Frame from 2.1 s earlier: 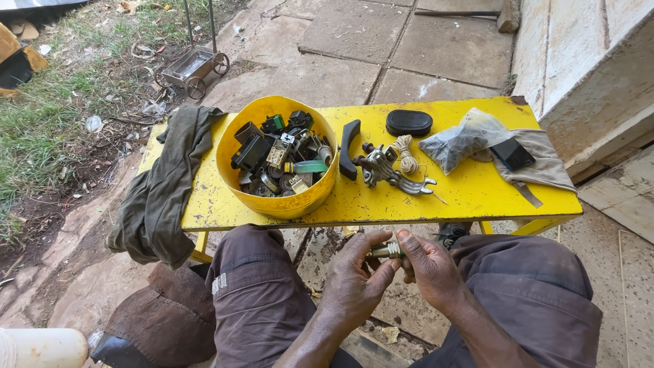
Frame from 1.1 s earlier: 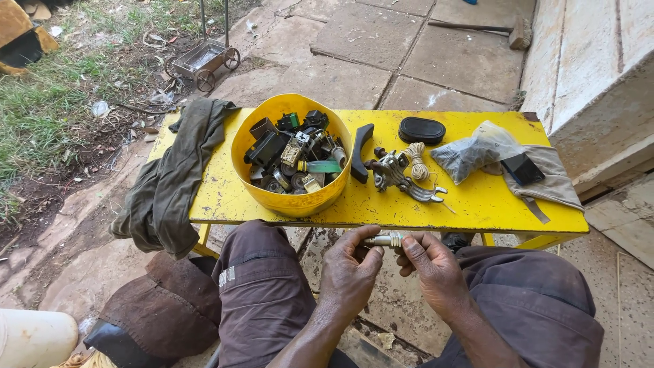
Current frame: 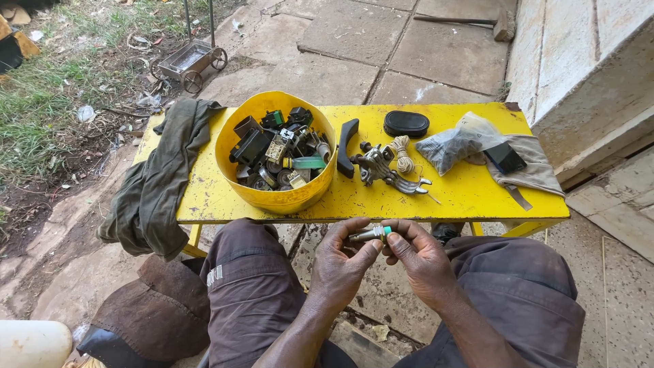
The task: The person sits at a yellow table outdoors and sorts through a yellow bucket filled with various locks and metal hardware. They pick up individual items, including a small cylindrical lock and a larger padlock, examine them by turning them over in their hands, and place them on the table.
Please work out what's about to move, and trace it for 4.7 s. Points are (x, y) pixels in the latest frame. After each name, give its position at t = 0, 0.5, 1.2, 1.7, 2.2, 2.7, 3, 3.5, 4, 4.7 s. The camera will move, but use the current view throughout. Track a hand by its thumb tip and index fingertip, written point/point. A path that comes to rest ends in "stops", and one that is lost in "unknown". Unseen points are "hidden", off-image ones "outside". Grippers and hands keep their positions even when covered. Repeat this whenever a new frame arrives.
metal cylinder with green tip: (372, 234) (373, 238) (372, 240) (374, 233) (393, 218) (450, 178) (452, 177) (444, 174) stops
small bottle of green liquid: (306, 163) (306, 163) (306, 163) (306, 163) (306, 163) (306, 163) (306, 163) (306, 163) (306, 163) (300, 147)
left hand: (379, 243)/(371, 222) (381, 246)/(380, 229) (381, 246)/(382, 233) (373, 238)/(370, 229) (370, 232)/(351, 203) (371, 238)/(364, 214) (375, 242)/(373, 222) (374, 248)/(375, 233) (340, 220)/(346, 209) (292, 164)/(295, 155)
right hand: (392, 238)/(381, 225) (389, 242)/(380, 226) (388, 240)/(376, 231) (393, 236)/(383, 224) (412, 228)/(408, 220) (461, 179)/(460, 177) (464, 179)/(463, 168) (481, 176)/(477, 166) (459, 152)/(450, 143) (350, 113)/(339, 112)

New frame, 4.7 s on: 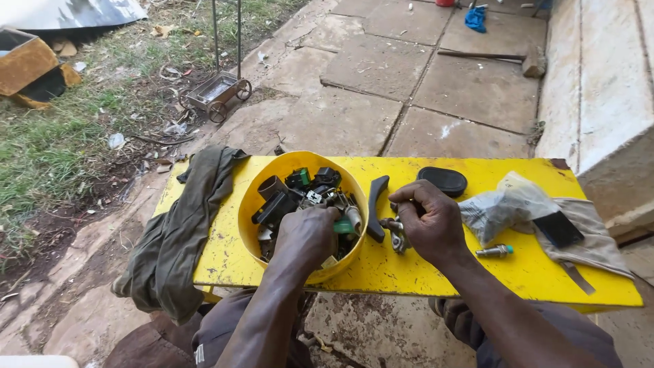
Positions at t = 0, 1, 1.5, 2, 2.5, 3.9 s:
small bottle of green liquid: (343, 227) (451, 203) (421, 207) (418, 198) stops
flat metal lever with spring: hidden hidden hidden (357, 199) (360, 194) (399, 190)
left hand: (333, 240)/(336, 229) (356, 238)/(376, 223) (364, 229)/(368, 209) (350, 195)/(338, 160) (345, 188)/(341, 169) (320, 212)/(325, 205)
right hand: (403, 199)/(391, 199) (450, 209)/(451, 187) (418, 211)/(424, 197) (378, 217)/(386, 182) (375, 213)/(368, 201) (419, 188)/(411, 186)

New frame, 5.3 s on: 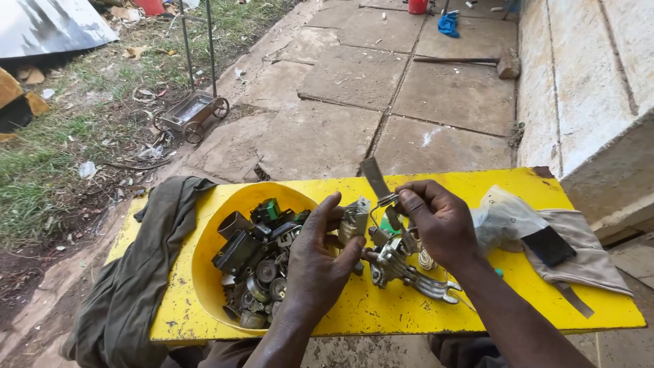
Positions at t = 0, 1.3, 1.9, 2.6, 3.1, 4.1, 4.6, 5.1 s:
flat metal lever with spring: (387, 200) (371, 235) (369, 246) (367, 247) (366, 245) (378, 217) stops
small silver metal block: (354, 220) (326, 193) stops
rectangular brass lock cover: hidden hidden hidden (269, 230) (264, 237) (304, 230) (312, 222) (338, 214)
black lock handle assembly: hidden hidden hidden (244, 220) (236, 222) (310, 219) (321, 207) (353, 190)
bent wire clip: hidden hidden hidden (273, 225) (249, 240) (317, 197) (334, 193) hidden
silver lever with ring end: hidden hidden hidden hidden hidden hidden (289, 256) (287, 242)
left hand: (360, 241)/(338, 194) (252, 219)/(262, 205) (294, 255)/(293, 223) (257, 222)/(251, 210) (244, 236)/(252, 211) (272, 230)/(293, 219) (324, 261)/(318, 230) (300, 238)/(298, 233)
right hand: (405, 194)/(397, 192) (382, 240)/(369, 233) (378, 215)/(369, 210) (369, 218)/(360, 214) (370, 215)/(362, 211) (317, 260)/(307, 232) (331, 242)/(325, 208) (361, 221)/(353, 194)

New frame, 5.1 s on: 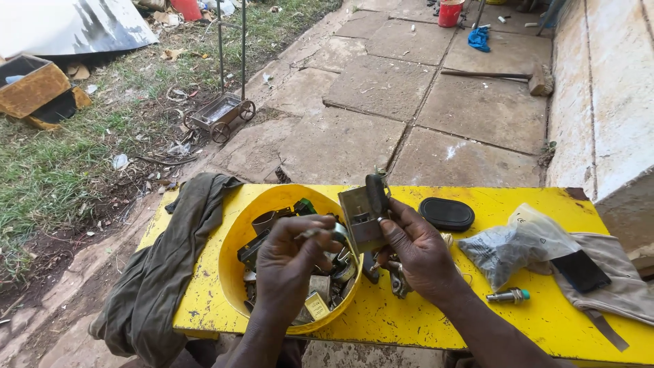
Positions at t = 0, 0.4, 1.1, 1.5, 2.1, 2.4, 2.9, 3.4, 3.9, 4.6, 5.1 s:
rectangular brass lock cover: (361, 218) (374, 220) (371, 214) (372, 219) (378, 231) (382, 234) (366, 265) (366, 267) hidden hidden (380, 259)
black lock handle assembly: (377, 195) (388, 195) (381, 193) (383, 191) (377, 204) (377, 207) (349, 241) (361, 241) (368, 230) (384, 251) (380, 239)
bent wire clip: hidden hidden hidden hidden hidden hidden (339, 212) (338, 214) (345, 214) (402, 234) (430, 221)
silver lever with ring end: (322, 235) hidden hidden hidden (301, 240) stops
dark metal cylinder: hidden hidden (365, 221) (330, 226) hidden hidden hidden hidden hidden hidden hidden
left hand: (324, 237)/(323, 232) (310, 230)/(302, 212) (366, 230)/(361, 203) (312, 219)/(332, 211) (305, 223)/(307, 218) (293, 224)/(295, 218) (355, 249)/(361, 235) (353, 253)/(359, 244) (370, 249)/(372, 238) (377, 259)/(381, 228) (368, 246)/(380, 227)
right hand: (384, 226)/(376, 199) (399, 228)/(390, 199) (392, 225)/(381, 198) (395, 224)/(385, 198) (401, 220)/(388, 204) (407, 219)/(394, 205) (382, 244)/(363, 234) (369, 253)/(371, 216) (368, 241)/(357, 223) (402, 218)/(388, 193) (420, 209)/(401, 206)

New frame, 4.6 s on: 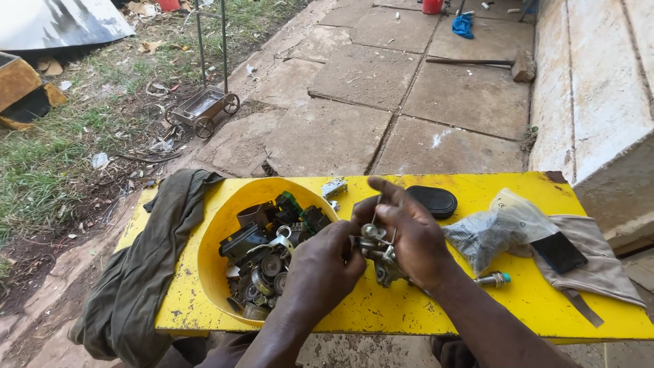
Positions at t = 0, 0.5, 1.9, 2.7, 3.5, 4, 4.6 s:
rectangular brass lock cover: hidden (361, 251) (322, 222) outside outside outside outside
black lock handle assembly: (366, 242) (361, 230) (299, 203) outside outside outside outside
bent wire clip: (382, 225) (410, 210) (364, 308) (378, 357) stops
left hand: (359, 251)/(362, 219) (349, 238)/(361, 219) (298, 214)/(300, 200) outside outside/(300, 364) outside (294, 364)/(309, 355)
right hand: (383, 209)/(369, 184) (401, 199)/(382, 196) (366, 332)/(366, 286) outside/(364, 364) outside outside outside/(338, 367)

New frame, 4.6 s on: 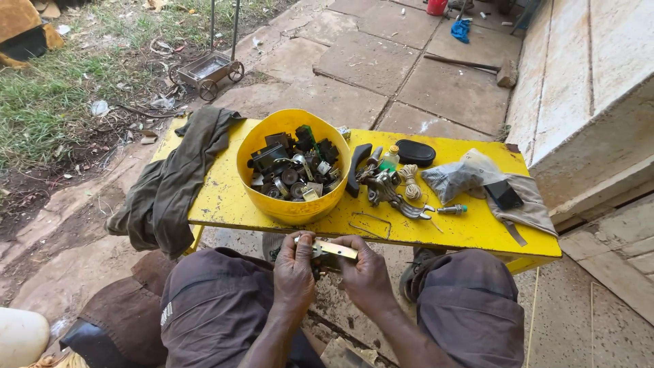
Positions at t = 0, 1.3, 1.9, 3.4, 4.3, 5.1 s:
rectangular brass lock cover: (335, 252) (351, 266) (371, 264) (378, 221) stops
black lock handle assembly: (319, 262) (315, 283) (332, 296) (341, 281) (340, 283) (332, 294)
left hand: (305, 239)/(315, 238) (311, 253)/(328, 258) (334, 270)/(347, 275) (343, 274)/(337, 239) (346, 272)/(347, 243) (325, 274)/(346, 249)
right hand: (340, 259)/(336, 246) (355, 259)/(342, 251) (374, 248)/(365, 240) (340, 272)/(338, 256) (339, 258)/(335, 255) (340, 272)/(348, 271)

